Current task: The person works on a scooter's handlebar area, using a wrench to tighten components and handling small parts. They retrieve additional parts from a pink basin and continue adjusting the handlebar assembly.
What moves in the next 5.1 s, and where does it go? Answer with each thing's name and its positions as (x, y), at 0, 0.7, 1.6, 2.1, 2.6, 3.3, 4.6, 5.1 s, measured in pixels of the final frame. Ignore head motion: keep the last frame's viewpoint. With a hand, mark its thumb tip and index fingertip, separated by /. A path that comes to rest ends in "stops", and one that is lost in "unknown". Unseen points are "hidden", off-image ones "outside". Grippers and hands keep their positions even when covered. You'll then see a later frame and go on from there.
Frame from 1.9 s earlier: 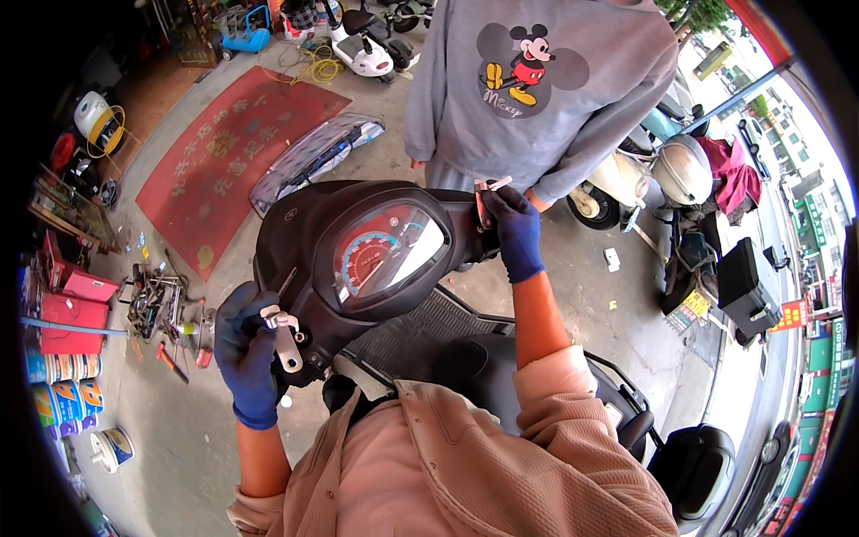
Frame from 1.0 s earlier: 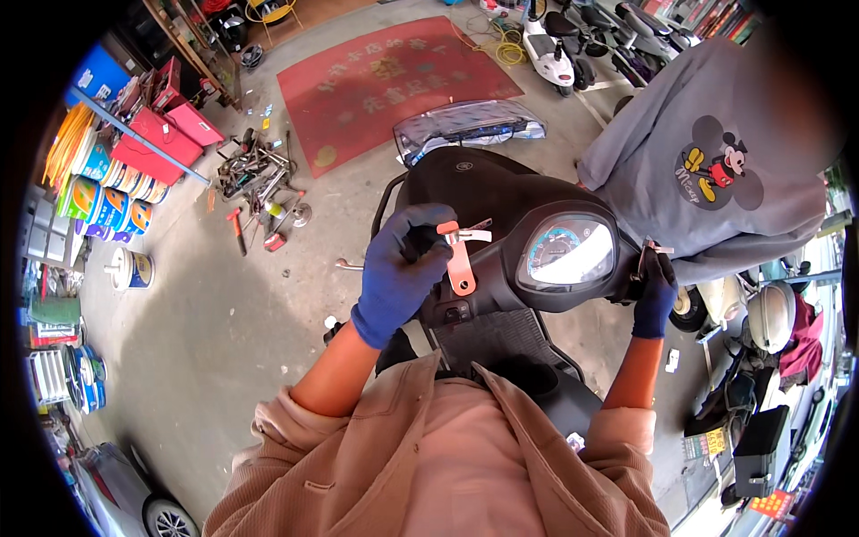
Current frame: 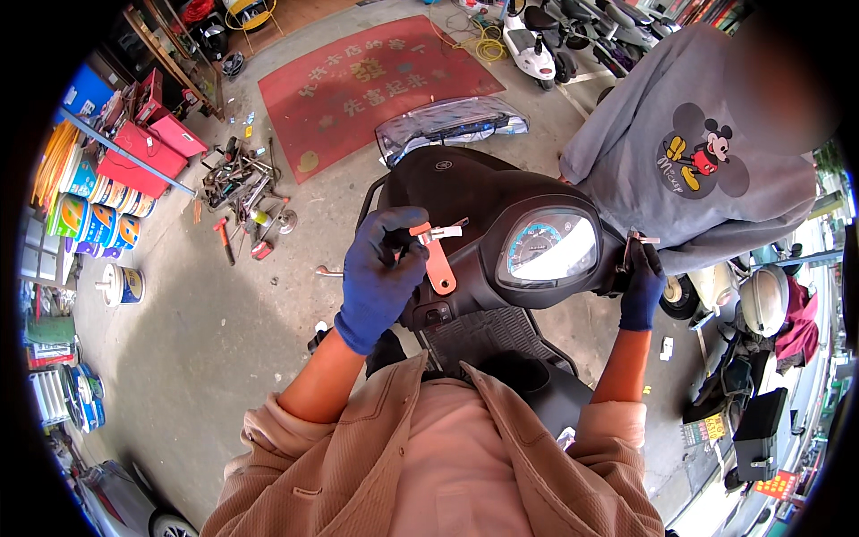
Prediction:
metal mounting bracket with clamp: (435, 256) (436, 257) (437, 256) (435, 255) (435, 254) (440, 259) (405, 236) (387, 209)
metal mounting bracket with clamp: (634, 248) (633, 248) (634, 246) (633, 246) (634, 245) (634, 249) (622, 227) (623, 222)
left hand: (418, 251)/(417, 217) (419, 252)/(419, 216) (420, 252)/(418, 218) (417, 250)/(416, 217) (419, 249)/(419, 218) (422, 256)/(426, 224) (396, 233)/(405, 209) (377, 205)/(384, 185)
right hand: (636, 244)/(636, 234) (640, 240)/(635, 235) (640, 240)/(637, 234) (638, 239)/(635, 234) (639, 241)/(633, 236) (639, 242)/(637, 236) (625, 234)/(625, 229) (622, 226)/(620, 224)

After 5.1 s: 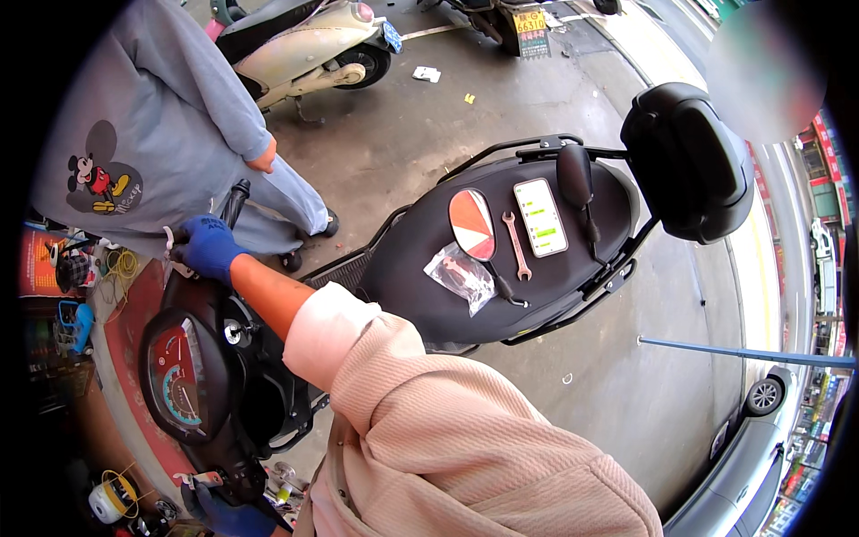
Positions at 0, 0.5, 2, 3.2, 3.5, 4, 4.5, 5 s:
metal mounting bracket with clamp: (174, 251) (174, 251) (178, 255) (176, 252) (197, 227) (448, 283) (439, 289) (442, 300)
right hand: (174, 256)/(180, 249) (175, 254)/(182, 246) (191, 227)/(191, 224) (174, 253)/(177, 246) (201, 227)/(196, 227) (447, 282)/(455, 273) (470, 264)/(474, 260) (594, 237)/(603, 231)

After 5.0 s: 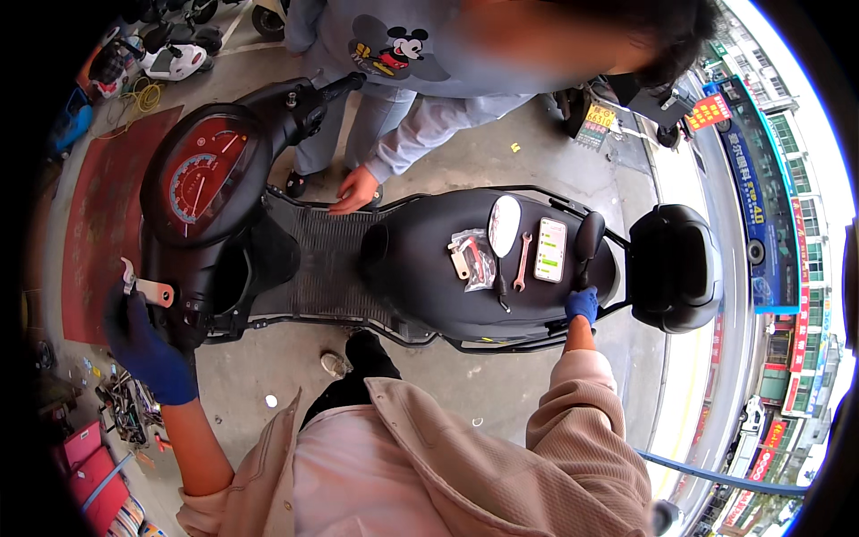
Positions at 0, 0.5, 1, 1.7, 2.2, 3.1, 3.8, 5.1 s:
metal mounting bracket with clamp: (148, 289) (148, 286) (142, 348) (187, 401) (238, 446) (245, 444) (253, 464) (224, 456)
black rear-view mirror with stem: (589, 240) (632, 286) (704, 341) outside (630, 513) (612, 484) (592, 471) (371, 324)
left hand: (135, 297)/(127, 282) (134, 294)/(124, 276) (147, 353)/(134, 328) (302, 468)/(270, 438) (284, 441)/(257, 420) (285, 429)/(256, 408) (290, 446)/(247, 423) (274, 454)/(243, 433)
right hand: (577, 291)/(585, 291) (581, 308)/(588, 294) (481, 373)/(491, 350) (350, 470)/(341, 462) (339, 428)/(331, 422) (331, 414)/(314, 406) (311, 420)/(305, 411) (308, 408)/(313, 394)

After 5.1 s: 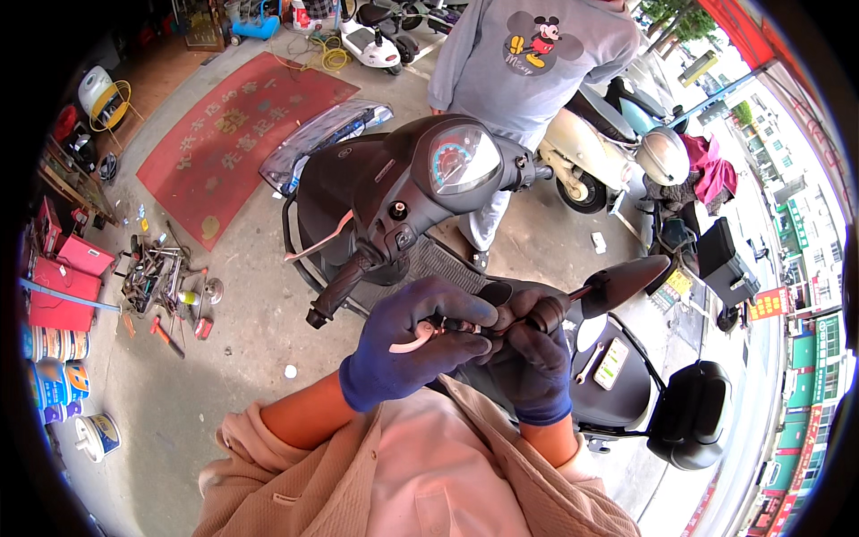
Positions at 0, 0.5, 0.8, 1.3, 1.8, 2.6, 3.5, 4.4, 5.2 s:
metal mounting bracket with clamp: (421, 333) (413, 336) (409, 337) (411, 341) (407, 327) (405, 295) (423, 295) (444, 303) (406, 214)
black rear-view mirror with stem: (620, 285) (622, 286) (629, 300) (638, 315) (622, 326) (625, 354) (600, 424) (625, 340) (621, 297)
left hand: (480, 348)/(487, 316) (472, 353)/(478, 318) (471, 353)/(476, 318) (461, 348)/(475, 316) (459, 341)/(473, 298) (397, 290)/(411, 249) (421, 291)/(425, 266) (441, 317)/(447, 269) (405, 238)/(410, 192)
right hand: (517, 333)/(531, 324) (513, 336)/(522, 319) (504, 336)/(516, 325) (503, 333)/(510, 322) (563, 324)/(518, 313) (553, 329)/(531, 302) (480, 348)/(472, 333) (528, 347)/(516, 320) (481, 268)/(467, 242)

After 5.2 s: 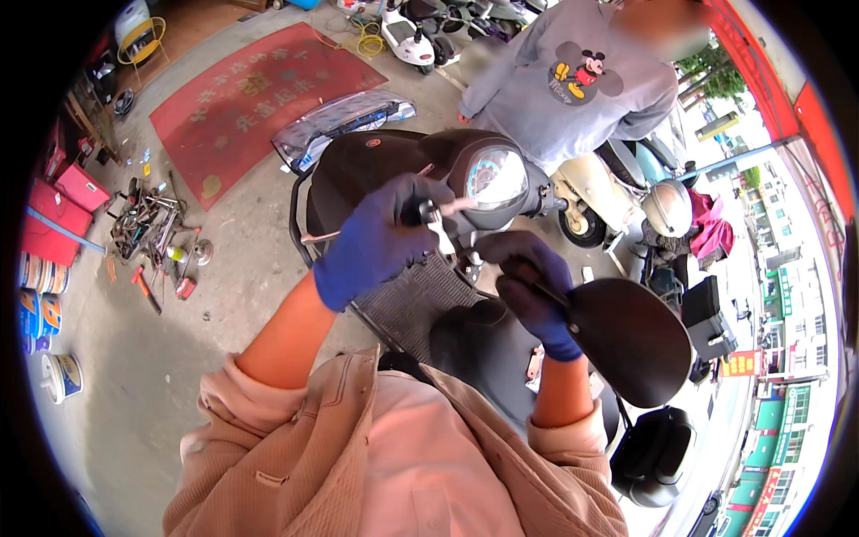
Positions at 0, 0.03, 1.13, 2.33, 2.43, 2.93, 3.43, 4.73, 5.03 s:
metal mounting bracket with clamp: (442, 224) (434, 212) (445, 175) (452, 179) (474, 193) (538, 300) (534, 375) (591, 437) (591, 437)
black rear-view mirror with stem: (625, 338) (620, 328) (600, 266) (633, 265) (646, 256) (654, 290) (610, 359) (617, 426) (622, 425)
left hand: (437, 247)/(450, 203) (433, 231)/(448, 190) (444, 184)/(444, 163) (464, 175)/(459, 162) (480, 188)/(477, 170) (524, 308)/(531, 285) (531, 352)/(543, 335) (344, 346)/(342, 341) (295, 390)/(294, 387)
right hand: (502, 289)/(494, 263) (499, 275)/(490, 248) (493, 217)/(472, 198) (504, 216)/(492, 201) (510, 220)/(500, 208) (557, 317)/(538, 307) (552, 376)/(544, 376) (598, 441)/(586, 453) (602, 443)/(602, 445)

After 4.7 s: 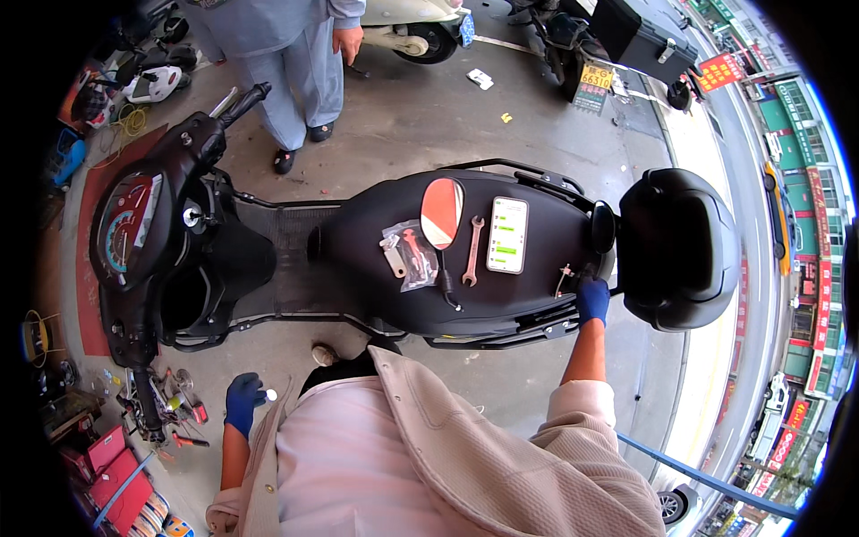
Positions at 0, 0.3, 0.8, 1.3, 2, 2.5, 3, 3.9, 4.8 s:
blue-gray rag: hidden hidden hidden hidden (104, 510) (104, 510) (104, 510) (113, 520) (119, 524)
left hand: (255, 381)/(256, 375) (276, 429)/(274, 428) (263, 421)/(266, 421) (309, 493)/(311, 493) (272, 535)/(275, 532) outside outside unknown
right hand: (588, 265)/(587, 283) (596, 263)/(599, 264) (313, 287)/(319, 279) (223, 348)/(232, 348) (148, 453)/(150, 449) (136, 452)/(139, 450) (149, 472)/(149, 470) (146, 496)/(150, 498) unknown

